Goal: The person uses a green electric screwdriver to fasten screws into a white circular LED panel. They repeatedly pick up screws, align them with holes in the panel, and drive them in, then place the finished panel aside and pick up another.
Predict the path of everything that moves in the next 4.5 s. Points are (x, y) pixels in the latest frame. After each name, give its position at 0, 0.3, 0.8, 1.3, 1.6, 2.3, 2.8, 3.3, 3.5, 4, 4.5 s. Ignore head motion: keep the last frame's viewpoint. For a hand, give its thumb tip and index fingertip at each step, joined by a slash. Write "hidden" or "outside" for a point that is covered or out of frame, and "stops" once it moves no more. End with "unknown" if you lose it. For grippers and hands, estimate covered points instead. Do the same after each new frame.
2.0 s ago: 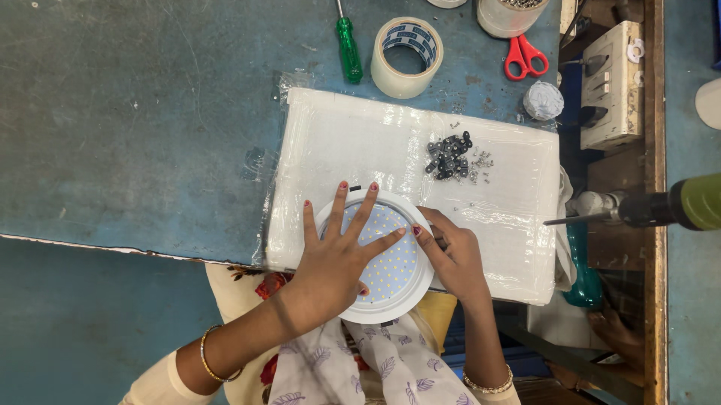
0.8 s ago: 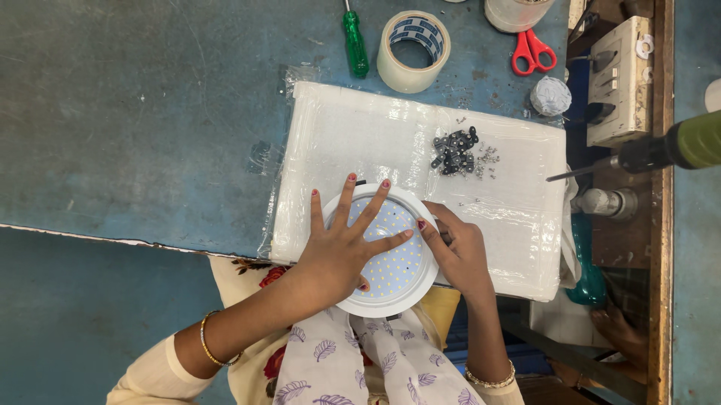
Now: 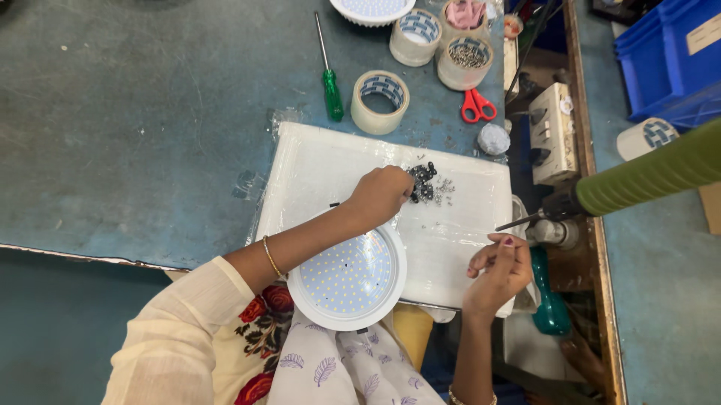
green electric screwdriver: (642, 178) (642, 178) (630, 151) (555, 248) (554, 248) (527, 284) (523, 305) (539, 266) (554, 269) (556, 265) (558, 258)
left hand: (403, 198)/(405, 197) (405, 204)/(403, 199) (407, 242)/(411, 237) (391, 292)/(389, 283) (387, 285)/(388, 277) (361, 295)/(372, 248) (362, 294)/(370, 243) (393, 211)/(394, 208) (409, 200)/(412, 198) (419, 194)/(420, 191) (366, 244)/(369, 235)
right hand: (511, 240)/(493, 241) (651, 222)/(635, 216) outside/(659, 100) (622, 243)/(566, 219) (629, 252)/(576, 216) (506, 273)/(502, 247) (485, 295)/(477, 271) (529, 262)/(518, 239) (569, 263)/(548, 243) (566, 257)/(546, 243) (600, 247)/(570, 232)

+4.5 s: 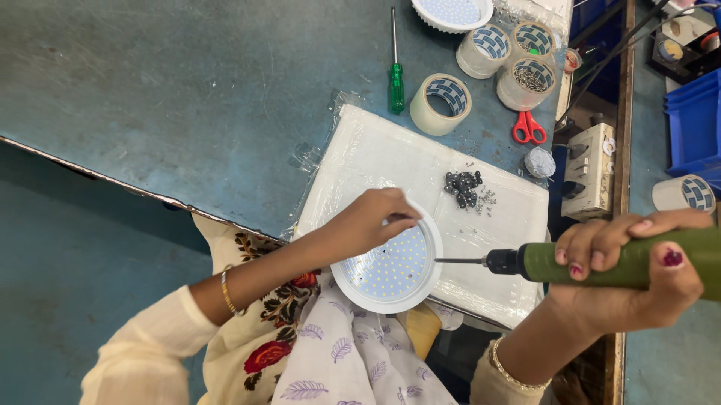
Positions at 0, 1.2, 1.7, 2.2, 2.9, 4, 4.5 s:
green electric screwdriver: (620, 263) (586, 203) (567, 188) (588, 178) (689, 253) (619, 267) (591, 253)
left hand: (414, 227)/(418, 220) (397, 269)/(402, 211) (395, 272)/(400, 217) (406, 241)/(407, 211) (450, 190)/(457, 191) (397, 260)/(393, 235) (392, 262)/(394, 234)
right hand: (674, 254)/(637, 240) (569, 187)/(565, 177) (531, 172)/(532, 169) (558, 161)/(551, 161) (714, 238)/(685, 233) outside/(671, 250) (650, 250)/(610, 226)

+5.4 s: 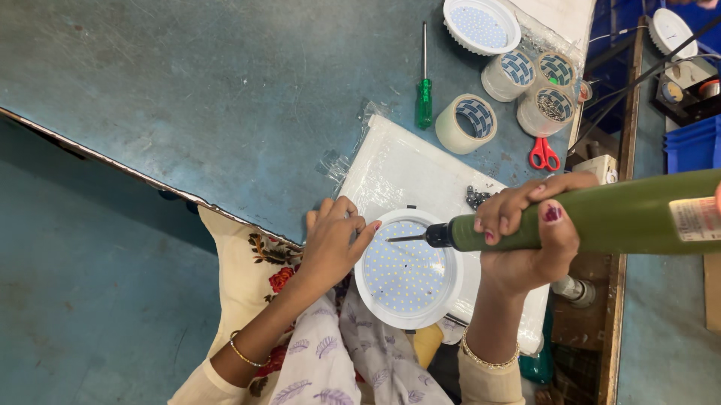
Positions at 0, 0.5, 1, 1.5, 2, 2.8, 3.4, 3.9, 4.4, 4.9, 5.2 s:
green electric screwdriver: (580, 220) (564, 219) (547, 207) (557, 192) (609, 218) (610, 238) (617, 263) (615, 263) (591, 288) (565, 302) (562, 304)
left hand: (378, 229)/(363, 237) (378, 226)/(364, 234) (377, 222)/(363, 234) (371, 238)/(359, 220) (393, 260)/(392, 245) (388, 254)/(387, 246) (375, 240)/(377, 244) (374, 239)/(377, 249) (365, 242)/(355, 226) (366, 248)/(360, 264) (369, 246)/(362, 263)
right hand: (553, 208)/(541, 198) (521, 206)/(516, 198) (493, 191)/(496, 190) (502, 180)/(505, 176) (594, 207)/(573, 193) (634, 225)/(601, 216) outside/(655, 242) (716, 269)/(648, 246) (665, 300)/(618, 263) (543, 295)/(533, 269) (552, 302)/(531, 272)

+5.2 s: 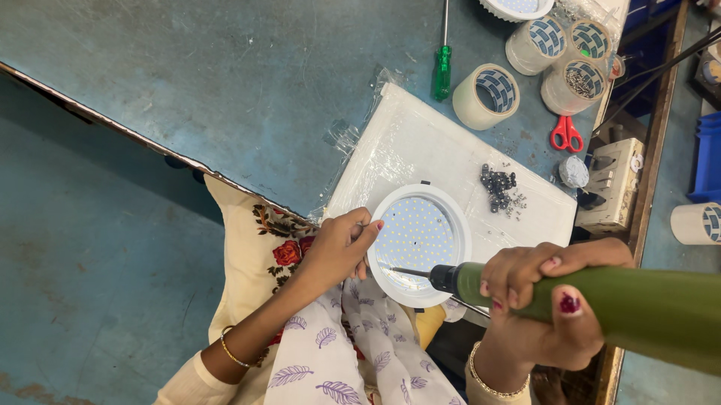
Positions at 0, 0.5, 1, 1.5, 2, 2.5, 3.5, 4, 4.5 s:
green electric screwdriver: (597, 304) (592, 314) (605, 297) outside outside outside (681, 223) (641, 204) (643, 198)
left hand: (381, 226)/(372, 244) (383, 227)/(373, 245) (382, 223)/(369, 240) (456, 194)/(455, 185) (516, 215)/(514, 217) (485, 262)/(486, 240) (399, 210)/(388, 184) (393, 198)/(370, 216) (393, 197)/(369, 218)
right hand: (586, 301)/(563, 266) (572, 323)/(537, 273) (566, 280)/(554, 259) outside outside outside (616, 207)/(605, 189) (569, 186)/(566, 175) (559, 182)/(558, 168)

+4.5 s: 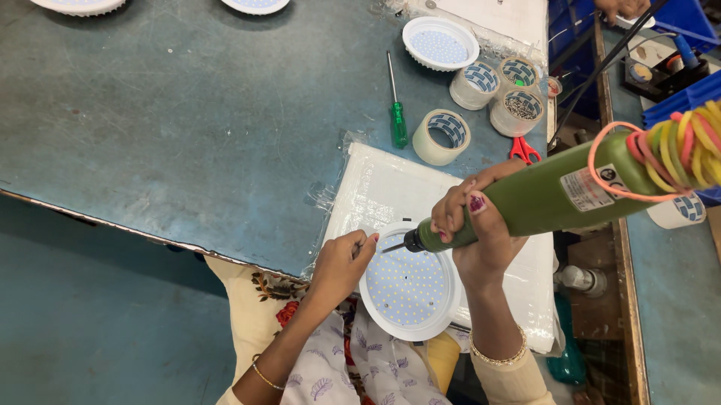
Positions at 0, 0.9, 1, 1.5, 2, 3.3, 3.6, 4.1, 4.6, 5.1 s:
green electric screwdriver: (541, 197) (499, 185) (493, 185) (520, 188) (598, 195) (529, 133) (501, 122) (493, 129) (636, 169) (641, 215)
white circular LED panel: (409, 281) (409, 281) (409, 281) (409, 281) (402, 267) (389, 248) (389, 248) (389, 248) (388, 262) (406, 264)
left hand: (376, 237)/(359, 260) (375, 235)/(362, 258) (374, 235)/(362, 258) (375, 234)/(361, 256) (375, 231)/(375, 218) (407, 265)/(398, 230) (408, 265)/(397, 230) (416, 270)/(397, 229) (393, 312)/(418, 280) (349, 299)/(388, 303)
right hand: (477, 198)/(479, 187) (433, 189)/(442, 182) (430, 190)/(440, 182) (461, 183)/(470, 178) (573, 182)/(557, 190) (489, 131)/(488, 135) (461, 126)/(465, 129) (450, 134)/(457, 133) (598, 156)/(585, 161) (705, 241)/(624, 198)

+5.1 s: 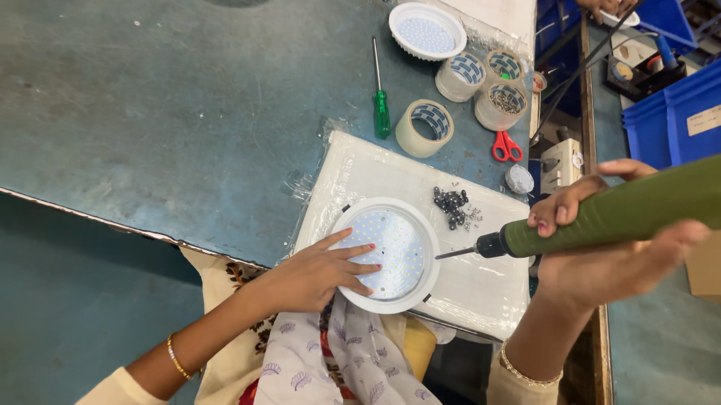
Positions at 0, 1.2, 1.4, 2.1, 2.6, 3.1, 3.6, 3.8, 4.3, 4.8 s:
green electric screwdriver: (620, 213) (590, 242) (591, 242) (672, 218) (673, 237) (657, 269) (669, 253) (700, 235) outside outside
white circular LED panel: (384, 255) (374, 237) (373, 234) (550, 242) (688, 291) stops
left hand: (326, 289)/(365, 294) (342, 228)/(342, 205) (341, 228)/(344, 206) (382, 217)/(393, 197) (388, 223)/(398, 202) (400, 208)/(408, 192) (409, 210)/(414, 202) (425, 212)/(430, 204) (436, 195)/(438, 188) (461, 223)/(467, 215)
right hand: (681, 241)/(605, 194) (682, 287)/(594, 216) (678, 290)/(586, 222) (710, 271)/(593, 203) (717, 294)/(602, 240) (687, 307)/(597, 266) (714, 288)/(601, 244) outside/(625, 221) outside outside

